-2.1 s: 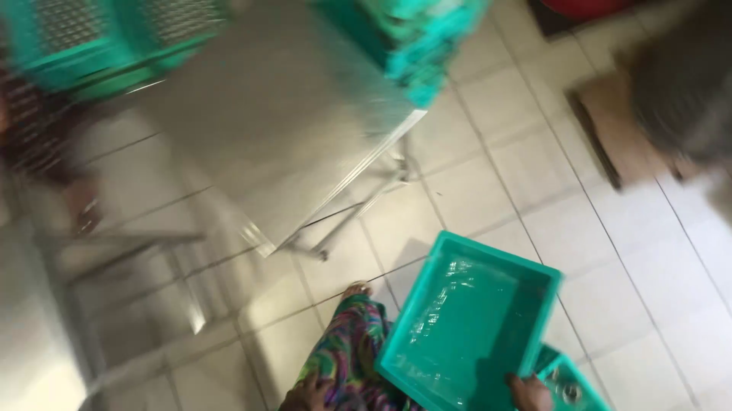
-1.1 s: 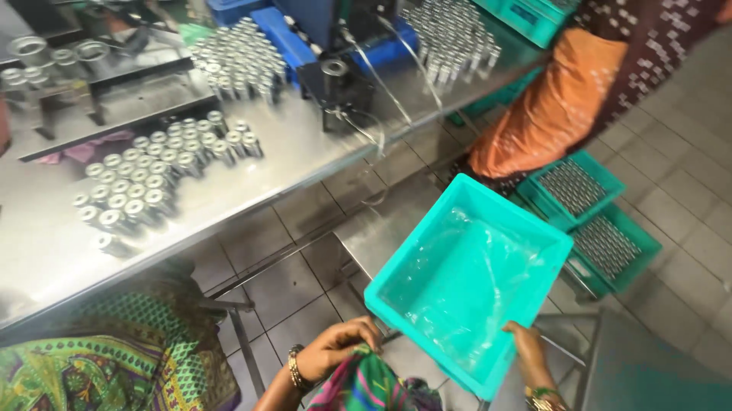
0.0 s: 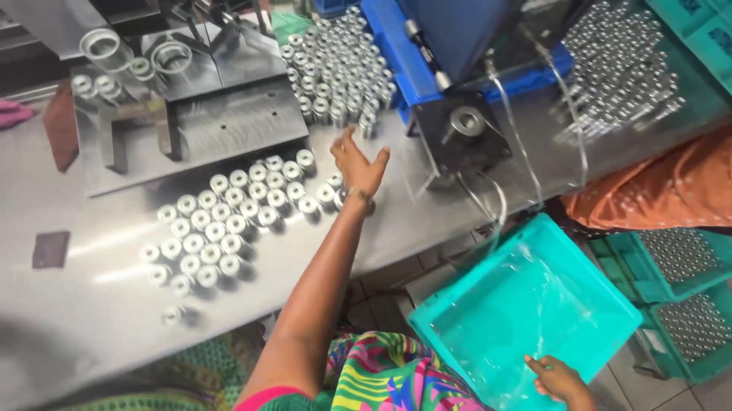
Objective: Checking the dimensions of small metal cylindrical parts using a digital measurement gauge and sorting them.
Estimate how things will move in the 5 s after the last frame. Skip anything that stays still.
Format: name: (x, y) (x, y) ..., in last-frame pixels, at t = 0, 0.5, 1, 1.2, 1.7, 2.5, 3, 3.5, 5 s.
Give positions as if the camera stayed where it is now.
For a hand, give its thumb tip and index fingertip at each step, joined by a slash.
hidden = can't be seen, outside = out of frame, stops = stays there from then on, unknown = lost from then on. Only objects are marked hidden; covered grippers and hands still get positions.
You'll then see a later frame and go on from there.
teal plastic crate with clear liner: (524, 320) (529, 294) (529, 294) (529, 294) (529, 294) (529, 294) (529, 294) (558, 298) (527, 304)
handful of metal cylinders: hidden (377, 107) (374, 103) (369, 107) (359, 138) (501, 287) (442, 299) hidden (449, 294)
handful of metal cylinders: hidden hidden (336, 106) (339, 108) (334, 108) (329, 117) (427, 228) (497, 335) (466, 331)
left hand: (385, 150)/(352, 128) (375, 123)/(350, 100) (355, 133)/(337, 100) (355, 131)/(339, 103) (350, 134)/(348, 97) (344, 124)/(341, 102) (434, 228)/(447, 201) (501, 334)/(515, 343) (384, 112)/(342, 78)
right hand: (524, 356)/(537, 373) (394, 178)/(399, 151) (359, 136)/(360, 98) (361, 130)/(353, 102) (358, 148)/(355, 124) (489, 287)/(502, 273) (438, 308)/(450, 288) (564, 353)/(600, 354) (545, 365)/(574, 365)

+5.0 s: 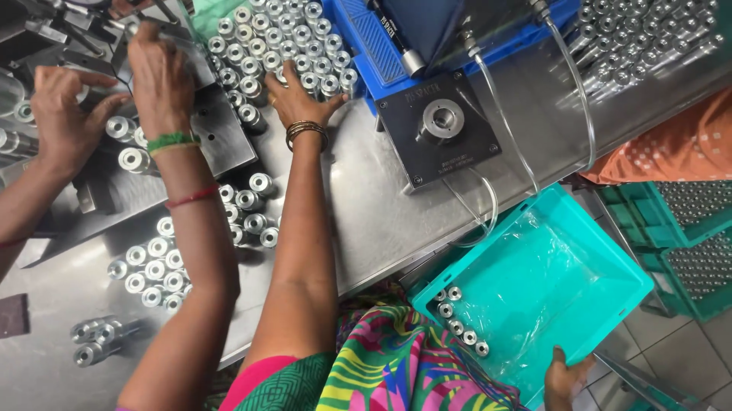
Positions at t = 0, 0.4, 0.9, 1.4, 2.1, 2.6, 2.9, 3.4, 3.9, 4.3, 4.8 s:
teal plastic crate with clear liner: (533, 292) (528, 291) (527, 289) (529, 277) (547, 269) (550, 277) (553, 284) (557, 279) (557, 282) (552, 280) (550, 274)
handful of metal cylinders: (318, 83) (318, 90) (328, 104) (331, 114) (531, 290) (522, 340) (509, 336) (539, 339) stops
left hand: (342, 98)/(282, 63) (353, 109)/(312, 71) (352, 113)/(342, 80) (343, 122)/(335, 95) (518, 296)/(538, 282) (504, 347)/(526, 331) (479, 326)/(487, 321) (469, 301)/(473, 290) (459, 301)/(460, 294) (464, 303)/(470, 298) (462, 297)/(470, 282)
right hand: (556, 349)/(589, 346) (552, 346)/(585, 344) (550, 342)/(583, 340) (550, 336)/(582, 333) (556, 326)/(588, 324) (562, 329)/(589, 329) (563, 333)/(590, 333) (562, 330)/(591, 328) (566, 334)/(592, 332) (567, 332)/(591, 331) (560, 327)/(587, 326)

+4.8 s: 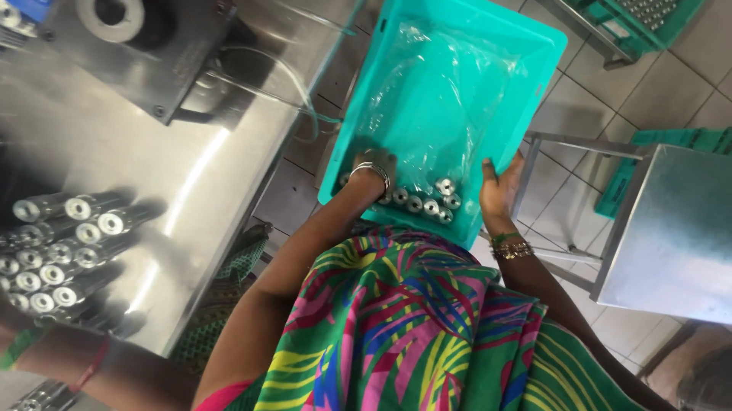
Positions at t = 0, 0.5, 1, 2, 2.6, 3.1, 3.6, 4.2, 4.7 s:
teal plastic crate with clear liner: (443, 116) (441, 110) (443, 110) (437, 114) (437, 113) (424, 112) (441, 142) (441, 137) (432, 141)
handful of metal cylinders: hidden hidden hidden hidden hidden hidden (6, 73) outside (38, 114)
left hand: (387, 189)/(391, 168) (430, 211)/(439, 203) (437, 196)/(460, 177) (395, 164)/(398, 154) (400, 181)/(396, 166) (362, 185)/(386, 172) (59, 70)/outside (51, 81)/outside (67, 93)/(16, 85)
right hand: (487, 161)/(513, 143) (487, 154)/(512, 136) (487, 156)/(515, 137) (481, 158)/(506, 139) (481, 158)/(507, 138) (474, 158)/(495, 137) (484, 185)/(508, 165) (485, 179)/(508, 161) (474, 180)/(499, 162)

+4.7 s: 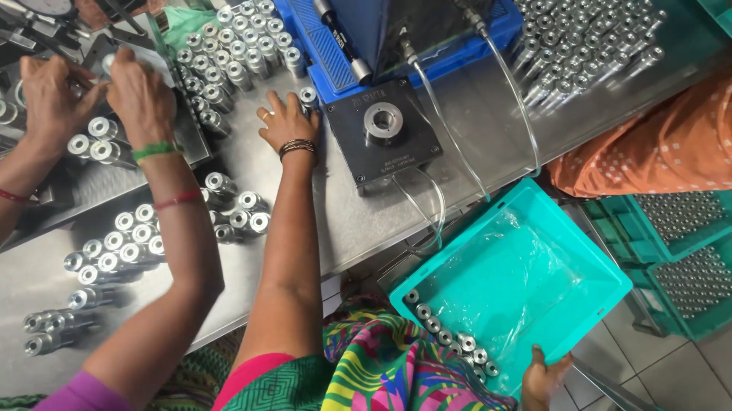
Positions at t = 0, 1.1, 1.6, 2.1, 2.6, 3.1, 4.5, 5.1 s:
teal plastic crate with clear liner: (511, 292) (517, 273) (525, 280) (523, 278) (521, 280) (522, 281) (517, 293) (518, 290)
handful of metal cylinders: (291, 115) (333, 174) (485, 301) (462, 311) (443, 301) (441, 297) hidden hidden
handful of metal cylinders: hidden hidden hidden hidden hidden hidden (225, 98) (233, 82)
left hand: (316, 115)/(296, 95) (351, 167)/(347, 146) (480, 310)/(502, 307) (454, 320)/(475, 322) (451, 309)/(465, 315) (445, 293)/(442, 290) (266, 89)/(204, 98) (274, 93)/(223, 69)
right hand: (534, 347)/(564, 345) (542, 334)/(568, 330) (548, 340)/(574, 337) (546, 339)/(573, 333) (546, 339)/(574, 333) (546, 337)/(573, 330) (541, 348)/(567, 344) (542, 348)/(569, 345)

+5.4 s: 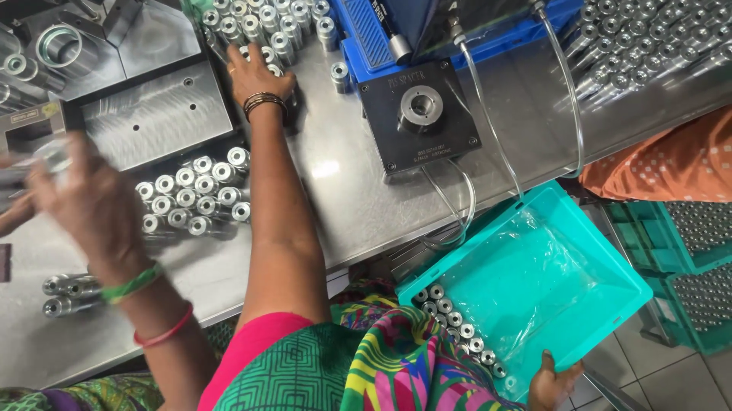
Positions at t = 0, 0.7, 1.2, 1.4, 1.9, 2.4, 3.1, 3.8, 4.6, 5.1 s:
teal plastic crate with clear liner: (525, 295) (524, 281) (526, 279) (522, 274) (533, 269) (530, 274) (535, 276) (526, 274) (526, 293) (523, 290)
handful of metal cylinders: (263, 63) (310, 122) (311, 105) (309, 129) (513, 282) (460, 274) (453, 270) (467, 292) hidden hidden
handful of metal cylinders: hidden hidden hidden hidden hidden hidden hidden hidden (298, 34) (316, 49)
left hand: (290, 78)/(256, 52) (335, 132)/(317, 115) (328, 119)/(311, 101) (335, 127)/(314, 116) (504, 304)/(517, 291) (458, 279)/(471, 286) (464, 269)/(461, 263) (495, 325)/(489, 308) (333, 49)/(278, 4) (341, 60)/(325, 40)
right hand: (546, 354)/(574, 354) (545, 340)/(577, 340) (549, 335)/(577, 330) (548, 331)/(575, 326) (554, 329)/(579, 325) (554, 335)/(581, 331) (554, 335)/(582, 333) (550, 336)/(576, 333) (548, 347)/(575, 346) (546, 346)/(571, 345)

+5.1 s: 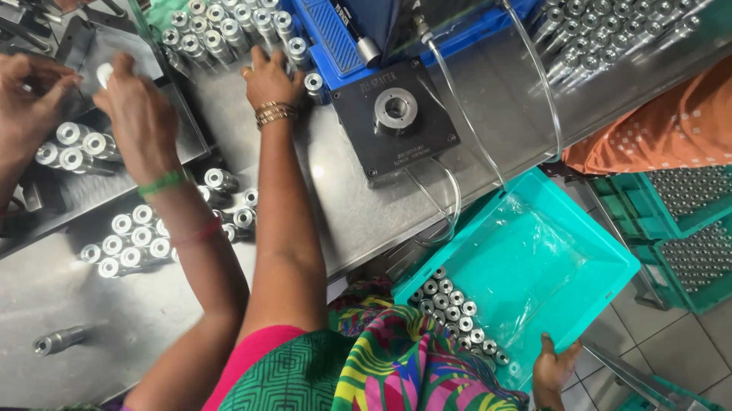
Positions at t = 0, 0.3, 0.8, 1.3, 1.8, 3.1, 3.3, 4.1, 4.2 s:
teal plastic crate with clear liner: (517, 281) (511, 268) (511, 258) (510, 255) (510, 258) (514, 267) (512, 270) (505, 273) (503, 275)
handful of metal cylinders: (274, 69) (283, 98) (457, 229) (490, 305) (493, 292) hidden hidden hidden hidden
single metal cylinder: (315, 86) (315, 86) (315, 86) (315, 86) (315, 86) (315, 86) (303, 70) (257, 3) (256, 6)
left hand: (302, 77)/(282, 59) (300, 101)/(274, 96) (480, 251)/(462, 225) (476, 313)/(500, 306) (493, 306)/(506, 294) (264, 63)/(263, 52) (310, 85)/(286, 40) (264, 35)/outside (278, 27)/outside
right hand: (545, 335)/(569, 331) (540, 324)/(571, 319) (541, 318)/(566, 311) (542, 314)/(567, 307) (539, 317)/(562, 310) (544, 322)/(573, 316) (541, 323)/(571, 318) (535, 324)/(561, 320) (535, 325)/(562, 321)

